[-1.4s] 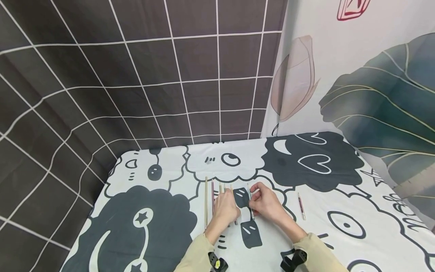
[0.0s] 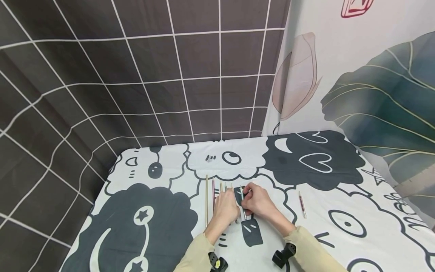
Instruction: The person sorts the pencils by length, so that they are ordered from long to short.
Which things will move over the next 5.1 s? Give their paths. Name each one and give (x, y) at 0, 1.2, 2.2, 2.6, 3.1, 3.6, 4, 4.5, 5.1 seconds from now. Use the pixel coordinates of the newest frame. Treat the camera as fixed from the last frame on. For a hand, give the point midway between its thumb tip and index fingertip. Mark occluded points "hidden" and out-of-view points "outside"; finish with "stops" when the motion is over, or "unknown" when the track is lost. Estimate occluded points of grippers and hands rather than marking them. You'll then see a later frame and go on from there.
right hand: (247, 201) (245, 202) (245, 202) (244, 202) (245, 201) (245, 202) (245, 202) (250, 200) (265, 197)

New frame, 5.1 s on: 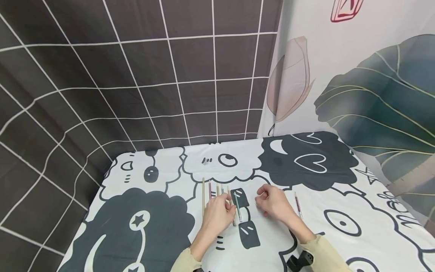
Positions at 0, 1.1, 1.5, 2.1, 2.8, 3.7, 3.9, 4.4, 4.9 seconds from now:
short red and white pencil: (298, 205) (298, 205) (298, 205) (298, 205) (297, 205) (285, 203) (281, 203) (272, 203) (266, 204)
right hand: (262, 198) (304, 199) (303, 201) (303, 203) (301, 203) (289, 199) (285, 199) (277, 199) (270, 199)

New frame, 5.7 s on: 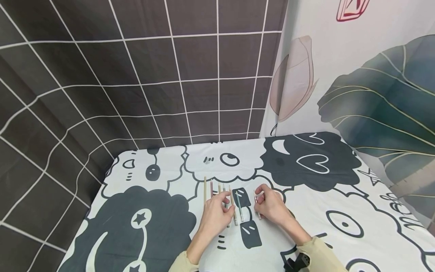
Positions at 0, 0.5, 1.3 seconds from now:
short red and white pencil: (258, 206) (253, 206) (248, 205)
right hand: (260, 201) (255, 201) (250, 202)

